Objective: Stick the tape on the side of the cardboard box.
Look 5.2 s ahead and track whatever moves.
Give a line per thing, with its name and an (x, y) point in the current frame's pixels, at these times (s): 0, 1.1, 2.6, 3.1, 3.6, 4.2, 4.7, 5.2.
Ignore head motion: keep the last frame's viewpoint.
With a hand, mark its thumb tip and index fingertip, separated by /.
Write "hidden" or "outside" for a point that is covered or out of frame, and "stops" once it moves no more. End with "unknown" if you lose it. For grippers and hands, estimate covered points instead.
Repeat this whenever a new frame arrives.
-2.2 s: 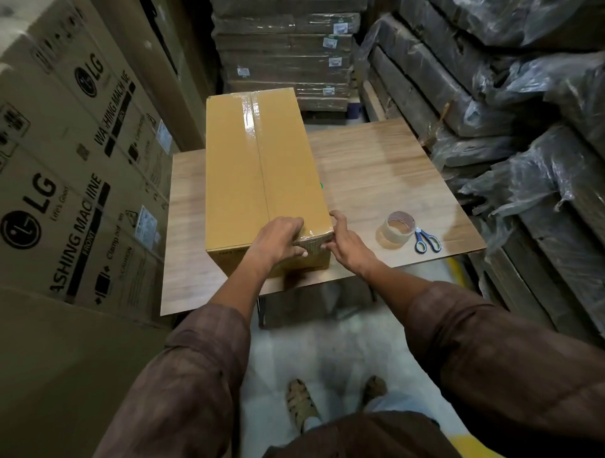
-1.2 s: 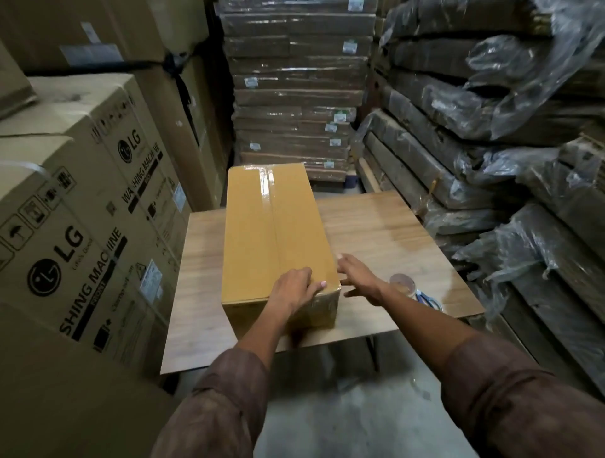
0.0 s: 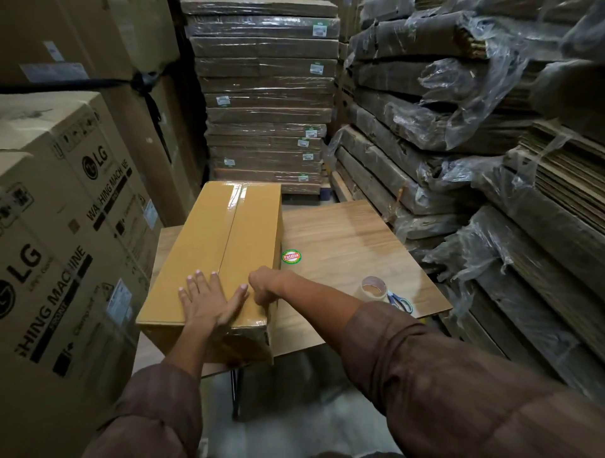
yellow-brown Crompton cardboard box: (222, 264) (214, 274) (231, 257) (228, 263) (231, 264) (230, 263) (231, 258) (235, 247)
left hand: (242, 282)/(211, 272) (276, 269)/(260, 235) (249, 280)/(261, 260) (184, 243)/(205, 246) (127, 246)/(127, 245) (292, 267)/(254, 239) (275, 280)/(273, 233) (261, 272)/(271, 229)
right hand: (262, 292)/(261, 287) (287, 211)/(290, 202) (302, 252)/(339, 246) (330, 248)/(333, 258) (345, 237)/(340, 249) (331, 247)/(334, 242) (299, 224)/(294, 201) (297, 222)/(300, 201)

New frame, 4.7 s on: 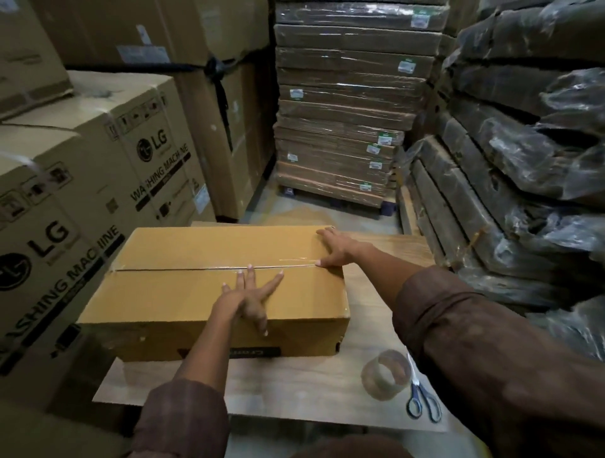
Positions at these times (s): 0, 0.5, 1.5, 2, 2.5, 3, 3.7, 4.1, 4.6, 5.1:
yellow-brown Crompton cardboard box: (222, 288) (228, 276) (224, 275) (254, 262) (285, 242) (305, 245) (298, 253) (289, 267) (282, 276) (280, 277)
left hand: (263, 330)/(279, 270) (250, 315)/(279, 263) (206, 290)/(172, 304) (230, 249)/(210, 247) (281, 235)/(263, 208) (305, 234)/(262, 226) (296, 252)/(252, 237) (283, 274)/(234, 256) (266, 287)/(256, 266) (260, 288)/(254, 269)
right hand: (315, 264)/(319, 231) (314, 260)/(327, 234) (252, 291)/(297, 282) (251, 273)/(306, 274) (326, 253)/(356, 274) (354, 283)/(347, 301) (344, 270)/(333, 288) (291, 273)/(331, 256) (251, 337)/(296, 274) (258, 347)/(290, 277)

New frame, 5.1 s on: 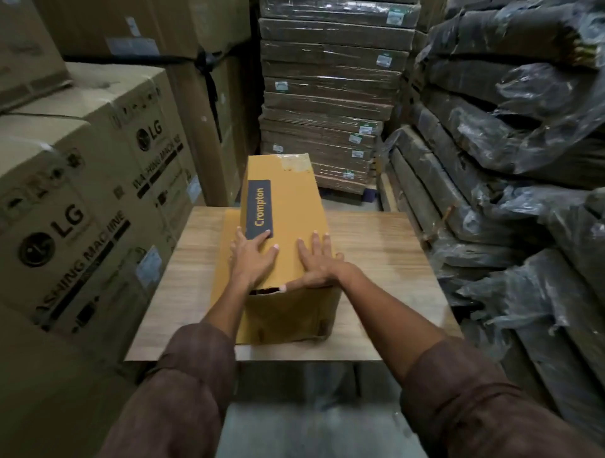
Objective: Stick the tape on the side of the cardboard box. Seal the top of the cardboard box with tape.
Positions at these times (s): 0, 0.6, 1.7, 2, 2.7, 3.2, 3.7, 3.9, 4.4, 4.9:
roll of clear tape: hidden (399, 313) (385, 318) (385, 316) (368, 261) (300, 204) (268, 246) (268, 246) (278, 236) (281, 235)
left hand: (275, 248)/(267, 234) (276, 247)/(263, 237) (278, 245)/(267, 234) (278, 245)/(267, 235) (277, 245)/(267, 236) (249, 194)/(275, 234) (278, 237)/(271, 242) (278, 236)/(268, 242) (284, 224)/(269, 218) (265, 217)/(266, 225)
right hand: (281, 290)/(300, 238) (287, 290)/(301, 238) (370, 340)/(387, 325) (378, 338)/(379, 322) (372, 254)/(370, 258) (320, 190)/(318, 196) (293, 238)/(290, 247) (292, 238)/(288, 248) (300, 234)/(294, 239) (299, 231)/(297, 234)

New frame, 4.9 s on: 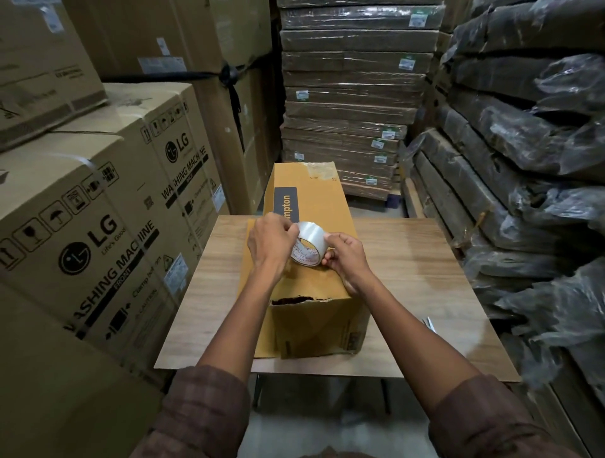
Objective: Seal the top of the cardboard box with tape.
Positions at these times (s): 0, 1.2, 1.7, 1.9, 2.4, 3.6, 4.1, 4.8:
roll of clear tape: (308, 244) (315, 236) (314, 234) (313, 234) (312, 237) (323, 228) (325, 229) (306, 230)
left hand: (291, 225)/(291, 233) (315, 228)/(307, 224) (310, 226)/(307, 221) (308, 227)/(303, 219) (311, 231)/(298, 228) (320, 233)/(316, 228) (325, 249)/(321, 232) (301, 243)/(298, 233)
right hand: (326, 239)/(323, 243) (314, 260)/(322, 247) (310, 260)/(314, 241) (310, 261)/(312, 241) (313, 263)/(313, 239) (318, 241)/(317, 244) (336, 232)/(327, 240) (315, 244)/(312, 240)

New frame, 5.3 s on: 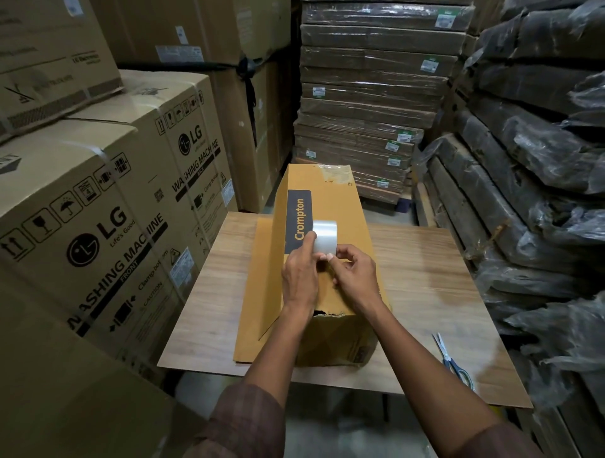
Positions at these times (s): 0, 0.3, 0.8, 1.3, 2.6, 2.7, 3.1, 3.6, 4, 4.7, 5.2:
roll of clear tape: (324, 238) (323, 238) (324, 239) (335, 245) stops
left hand: (315, 252)/(313, 234) (316, 252)/(313, 238) (312, 253)/(312, 241) (327, 255)/(322, 260) (337, 262)/(330, 245) (336, 262)/(330, 246) (335, 261)/(329, 258) (329, 262)/(324, 246) (330, 264)/(322, 242) (331, 262)/(322, 252) (329, 262)/(322, 255)
right hand: (330, 255)/(329, 252) (330, 255)/(327, 250) (329, 254)/(329, 251) (342, 241)/(341, 264) (350, 248)/(342, 253) (350, 251)/(341, 252) (351, 258)/(339, 260) (348, 253)/(340, 263) (348, 249)/(344, 260) (342, 262)/(332, 258) (348, 254)/(342, 262)

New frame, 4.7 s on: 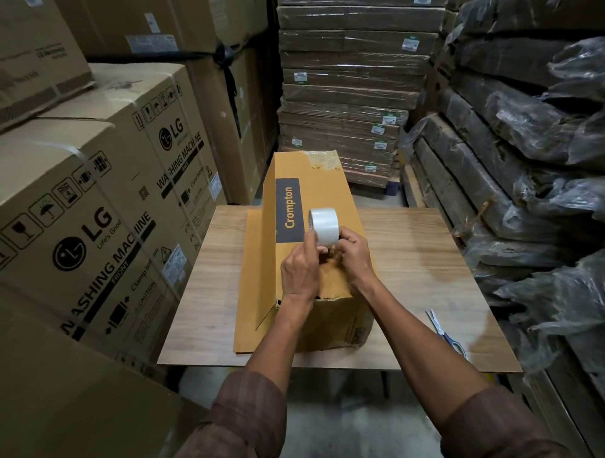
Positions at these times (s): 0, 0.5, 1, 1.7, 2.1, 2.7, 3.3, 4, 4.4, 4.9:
roll of clear tape: (323, 227) (324, 230) (324, 227) (321, 226) (320, 225) (322, 222) (309, 228) (310, 236) (317, 240) (313, 242)
left hand: (323, 248)/(313, 238) (321, 247)/(314, 241) (318, 240)/(310, 223) (306, 236)/(305, 234) (304, 235)/(302, 239) (315, 241)/(314, 243) (305, 239)/(307, 241) (285, 234)/(287, 233) (296, 226)/(286, 207) (294, 227)/(293, 226)
right hand: (333, 247)/(323, 243) (339, 239)/(334, 246) (334, 244)/(330, 230) (329, 245)/(327, 229) (324, 241)/(324, 231) (330, 236)/(327, 231) (322, 244)/(316, 237) (305, 248)/(308, 245) (309, 241)/(312, 239) (304, 256)/(311, 255)

